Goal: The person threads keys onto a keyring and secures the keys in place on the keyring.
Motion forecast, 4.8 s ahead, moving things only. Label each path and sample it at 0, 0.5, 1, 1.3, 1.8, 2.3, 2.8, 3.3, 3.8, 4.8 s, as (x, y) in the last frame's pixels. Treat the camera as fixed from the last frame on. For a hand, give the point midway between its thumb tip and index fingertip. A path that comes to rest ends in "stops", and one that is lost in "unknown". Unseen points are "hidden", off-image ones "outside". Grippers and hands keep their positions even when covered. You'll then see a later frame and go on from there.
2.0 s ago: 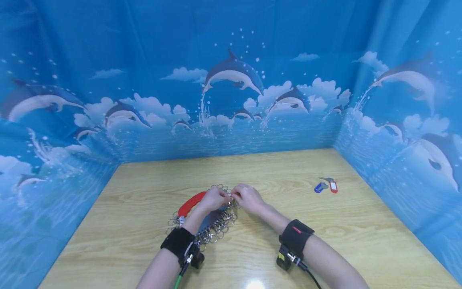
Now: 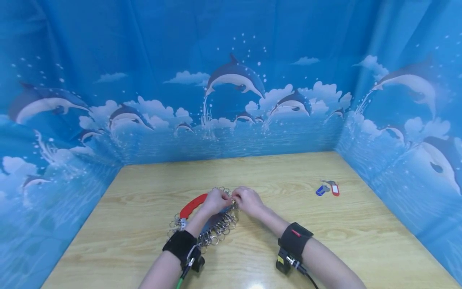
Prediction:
key with yellow tag: (235, 206) (237, 206) (236, 207) (236, 206) (237, 205) (236, 206) (236, 206) (236, 207) (240, 208) (252, 216)
left hand: (228, 205) (229, 205) (228, 202) (228, 203) (229, 204) (228, 204) (227, 202) (228, 201) (235, 207) (232, 220)
right hand: (232, 198) (233, 199) (231, 199) (232, 198) (234, 197) (233, 198) (232, 198) (232, 195) (238, 204) (246, 207)

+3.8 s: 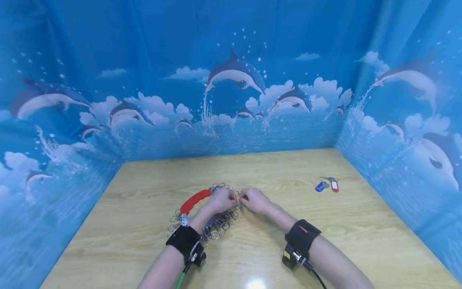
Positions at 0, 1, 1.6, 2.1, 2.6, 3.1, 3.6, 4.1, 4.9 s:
key with yellow tag: (240, 204) (250, 212) stops
key with blue tag: (320, 186) (320, 186) (320, 186) (317, 189) (318, 191) (305, 178) (278, 182) (257, 192) (251, 199)
left hand: (235, 203) (232, 216) (232, 212) (229, 211) (228, 207) (227, 208) (228, 208) (228, 210) (223, 204)
right hand: (238, 200) (245, 203) (291, 168) (321, 184) (323, 182) (307, 171) (278, 174) (256, 185) (248, 192)

